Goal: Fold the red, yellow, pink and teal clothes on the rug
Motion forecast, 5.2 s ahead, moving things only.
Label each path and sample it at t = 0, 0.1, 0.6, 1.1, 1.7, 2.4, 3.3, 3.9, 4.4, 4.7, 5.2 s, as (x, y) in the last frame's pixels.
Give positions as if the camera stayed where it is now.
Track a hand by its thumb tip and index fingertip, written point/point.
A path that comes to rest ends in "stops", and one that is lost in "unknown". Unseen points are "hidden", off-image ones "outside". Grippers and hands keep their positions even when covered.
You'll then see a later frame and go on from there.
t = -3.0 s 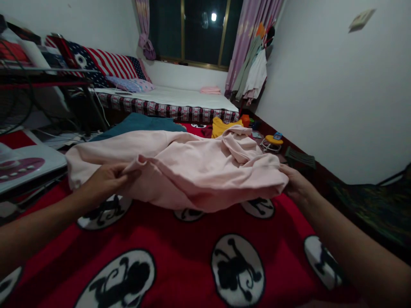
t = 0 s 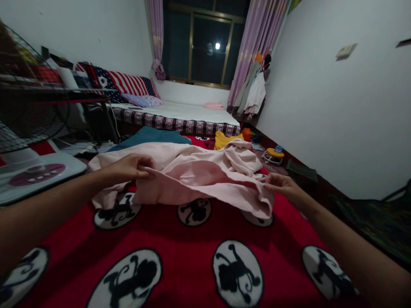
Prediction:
pale pink sweatshirt: (199, 174) (200, 176) (204, 191) (205, 192) (211, 194) (217, 191) (213, 189) (207, 185) (208, 184) stops
left hand: (155, 176)/(153, 173) (150, 186)/(158, 179) (131, 243)/(150, 245) (181, 226)/(188, 229) (200, 224)/(204, 222) (216, 183)/(217, 170) (216, 182)/(211, 170) (197, 145)/(200, 139) (201, 144)/(201, 143) (205, 146)/(205, 138) (214, 170)/(210, 163)
right hand: (264, 186)/(268, 188) (269, 188)/(272, 191) (273, 221)/(282, 227) (252, 226)/(253, 225) (271, 235)/(268, 236) (235, 177)/(237, 165) (222, 166)/(223, 161) (219, 169)/(216, 168) stops

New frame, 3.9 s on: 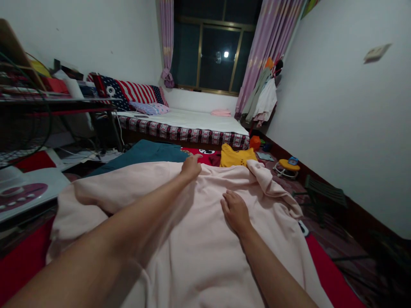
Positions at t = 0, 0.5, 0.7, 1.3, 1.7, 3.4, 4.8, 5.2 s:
left hand: (198, 166)/(202, 158) (204, 163)/(204, 160) (208, 166)/(208, 155) (219, 199)/(214, 187) (218, 199)/(213, 187) (201, 191)/(204, 179) (220, 206)/(218, 192) (212, 199)/(209, 191)

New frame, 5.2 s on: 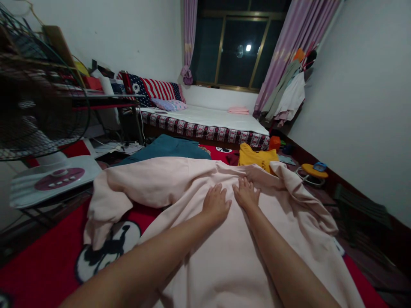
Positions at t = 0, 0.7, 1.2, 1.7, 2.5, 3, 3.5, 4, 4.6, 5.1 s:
pale pink sweatshirt: (226, 221) (221, 215) (228, 217) (225, 231) (225, 231) (219, 222) (230, 232) (233, 236) (227, 230) (239, 234)
left hand: (230, 199)/(226, 190) (204, 151)/(204, 153) (233, 189)/(229, 178) (231, 208)/(229, 193) (179, 248)/(187, 243) (139, 173)/(126, 170) (251, 132)/(242, 120) (168, 218)/(167, 211) (128, 276)/(122, 269) (145, 280)/(131, 284)
right hand: (235, 184)/(240, 178) (228, 184)/(233, 175) (237, 184)/(238, 177) (236, 197)/(238, 186) (221, 240)/(220, 220) (223, 240)/(221, 221) (231, 236)/(227, 222) (243, 228)/(237, 218) (228, 197)/(224, 173) (253, 167)/(256, 164)

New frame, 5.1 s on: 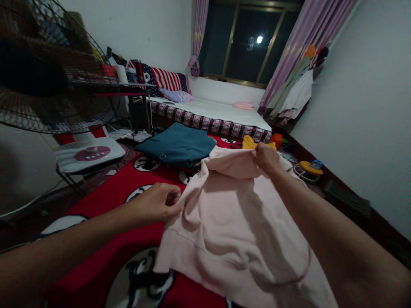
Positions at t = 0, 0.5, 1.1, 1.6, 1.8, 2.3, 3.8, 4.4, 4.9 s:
pale pink sweatshirt: (238, 205) (251, 208) (252, 201) (247, 198) (249, 199) (248, 199) (246, 207) (246, 205) (244, 205)
left hand: (180, 208)/(171, 209) (238, 247)/(232, 245) (218, 186)/(220, 184) (218, 186)/(215, 172) (215, 182)/(214, 178) (213, 182)/(215, 173) (227, 156)/(229, 153) (225, 152)/(227, 148) (230, 175)/(225, 165)
right hand: (254, 152)/(256, 150) (281, 170)/(280, 172) (235, 157)/(233, 151) unknown

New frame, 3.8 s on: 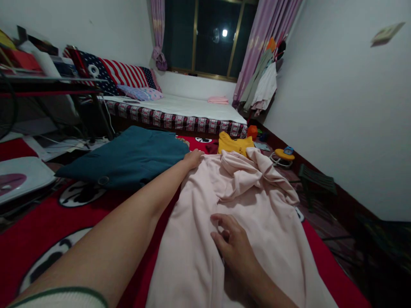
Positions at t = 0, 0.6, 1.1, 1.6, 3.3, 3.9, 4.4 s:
pale pink sweatshirt: (231, 214) (230, 213) (228, 212) (228, 214) (223, 209) (230, 225) (235, 228)
left hand: (202, 159)/(204, 156) (199, 155)/(200, 151) (207, 185)/(201, 171) (192, 174)/(194, 171) (197, 214)/(193, 194) (196, 225)/(195, 202) unknown
right hand: (216, 234)/(211, 220) (215, 219)/(207, 211) (228, 167)/(233, 153) (256, 185)/(253, 198) (188, 161)/(188, 149) (202, 218)/(196, 204) (205, 261)/(198, 235)

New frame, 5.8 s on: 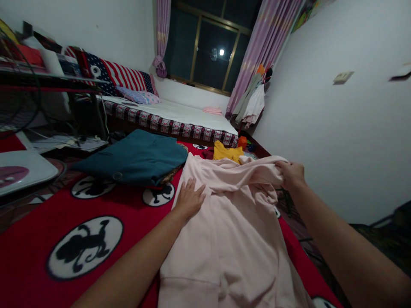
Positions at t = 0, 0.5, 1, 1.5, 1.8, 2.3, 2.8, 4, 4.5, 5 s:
pale pink sweatshirt: (226, 214) (226, 214) (225, 209) (224, 212) (222, 218) (226, 217) (229, 221) (226, 222) (225, 214) (223, 206)
left hand: (204, 194)/(205, 185) (184, 176)/(185, 172) (198, 162)/(198, 155) (201, 174)/(205, 167) (200, 190)/(199, 179) (206, 210)/(204, 191) (207, 278)/(217, 257) (212, 220)/(211, 214) (212, 216)/(210, 198) (212, 215)/(209, 197)

